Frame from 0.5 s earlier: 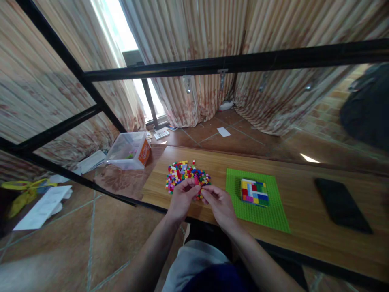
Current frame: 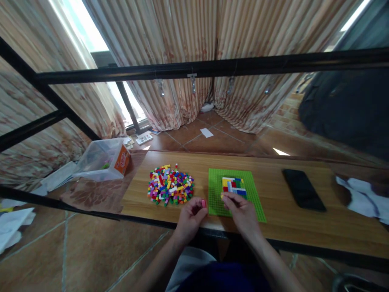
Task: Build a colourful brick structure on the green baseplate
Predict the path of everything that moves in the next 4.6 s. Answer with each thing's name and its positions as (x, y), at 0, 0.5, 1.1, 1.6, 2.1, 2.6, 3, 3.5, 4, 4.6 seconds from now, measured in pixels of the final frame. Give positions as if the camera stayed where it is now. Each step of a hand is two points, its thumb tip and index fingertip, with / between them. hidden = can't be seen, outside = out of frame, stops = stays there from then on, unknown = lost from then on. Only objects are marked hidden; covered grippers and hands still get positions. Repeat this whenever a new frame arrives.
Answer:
long red brick: (204, 209) (210, 192) (211, 191) (212, 192) (211, 192) (212, 194) hidden hidden hidden (215, 194)
small pale brick: (222, 195) (240, 180) (228, 177) (226, 178) (226, 178) (229, 177) (195, 183) (185, 183) hidden hidden
tiny light brick: hidden hidden hidden hidden hidden hidden hidden hidden (187, 181) (231, 173)
left hand: (208, 209)/(206, 208) (212, 197)/(214, 191) (212, 197)/(214, 191) (213, 197)/(215, 193) (213, 198)/(215, 193) (213, 199)/(216, 195) (215, 202)/(217, 201) (215, 201)/(216, 196) stops
right hand: (223, 197)/(220, 196) (241, 181)/(239, 181) (229, 175)/(226, 178) (227, 177)/(225, 179) (226, 178)/(225, 180) (228, 179)/(226, 176) (199, 184)/(195, 185) (187, 188)/(186, 189) (190, 184)/(187, 186) (231, 173)/(229, 173)

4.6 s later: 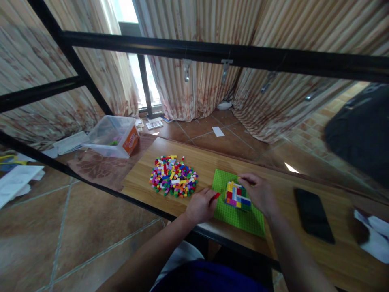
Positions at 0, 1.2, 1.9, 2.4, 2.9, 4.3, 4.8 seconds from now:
long red brick: (217, 195) (216, 196) (217, 191) (221, 199) (254, 198) (231, 186) (234, 188)
tiny light brick: (239, 178) (230, 181) (235, 189) hidden hidden hidden hidden
left hand: (216, 201)/(217, 200) (216, 200)/(217, 200) (215, 197)/(218, 195) (219, 202)/(222, 200) (227, 184)/(234, 178) stops
right hand: (240, 179)/(237, 178) (231, 183)/(227, 181) (237, 193)/(232, 189) (227, 201)/(221, 197) (262, 199)/(254, 198) (240, 189)/(239, 192) (239, 189)/(237, 189)

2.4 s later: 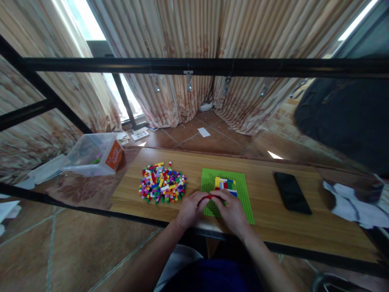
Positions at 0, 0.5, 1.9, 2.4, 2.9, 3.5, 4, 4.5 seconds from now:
long red brick: (210, 196) (239, 189) (218, 183) (221, 184) stops
left hand: (208, 200)/(211, 197) (214, 181)/(219, 174) (213, 182)/(219, 173) (214, 182)/(220, 173) (216, 183)/(220, 174) stops
right hand: (215, 197)/(209, 195) (245, 188)/(240, 190) (225, 183)/(225, 187) (224, 184)/(223, 184) (224, 181)/(222, 183) (222, 181)/(221, 181) stops

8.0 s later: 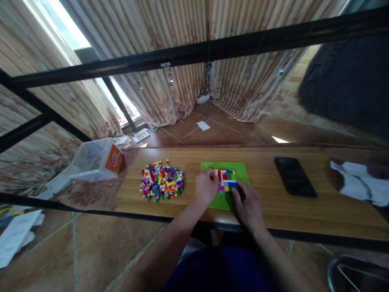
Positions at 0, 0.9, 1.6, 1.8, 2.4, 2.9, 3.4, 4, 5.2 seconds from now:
yellow brick: hidden hidden hidden hidden (170, 185) (170, 181) (187, 181) (212, 173) (216, 174)
left hand: (216, 176)/(218, 176) (217, 176)/(219, 174) (218, 176)/(219, 176) (212, 182)/(214, 184) (165, 188)/(170, 185) (168, 185)/(173, 183) (185, 183)/(187, 182) (212, 178)/(214, 175) (216, 174)/(217, 172)

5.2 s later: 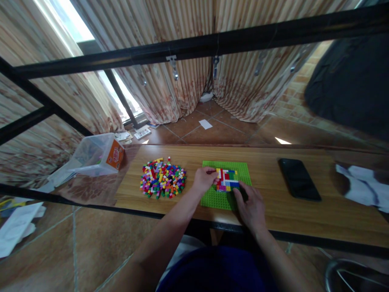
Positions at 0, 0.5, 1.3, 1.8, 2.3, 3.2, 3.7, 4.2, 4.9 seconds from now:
left hand: (218, 173)/(219, 171) (221, 173)/(218, 171) (219, 169)/(223, 170) (221, 181)/(216, 170) (207, 174)/(206, 157) (211, 191)/(213, 179) (211, 191)/(213, 181) (157, 193)/(159, 185) (175, 175)/(179, 176)
right hand: (235, 190)/(238, 183) (235, 191)/(237, 183) (235, 191)/(237, 183) (235, 190)/(238, 182) (240, 203)/(243, 191) (226, 180)/(232, 165) (220, 185)/(225, 168) (245, 187)/(250, 174) (250, 189)/(249, 184)

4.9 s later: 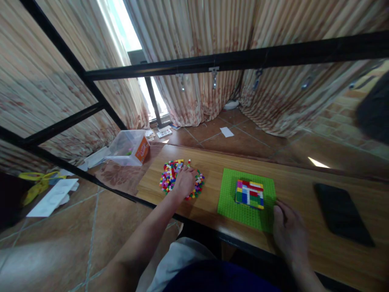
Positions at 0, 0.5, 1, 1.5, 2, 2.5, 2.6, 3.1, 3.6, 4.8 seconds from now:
small brick: (189, 167) (239, 177) (247, 181) stops
left hand: (194, 178)/(197, 179) (235, 178)/(241, 176) (246, 183)/(251, 180) (247, 180)/(253, 181) (247, 182)/(251, 182) (247, 182)/(248, 183) (247, 182)/(247, 184) (246, 182)/(248, 183) (247, 179)/(247, 183) (247, 179)/(248, 181)
right hand: (275, 209)/(273, 203) (273, 207)/(270, 202) (272, 208)/(268, 203) (271, 208)/(267, 203) (272, 208)/(267, 203) (269, 209)/(267, 198) (268, 208)/(266, 198) stops

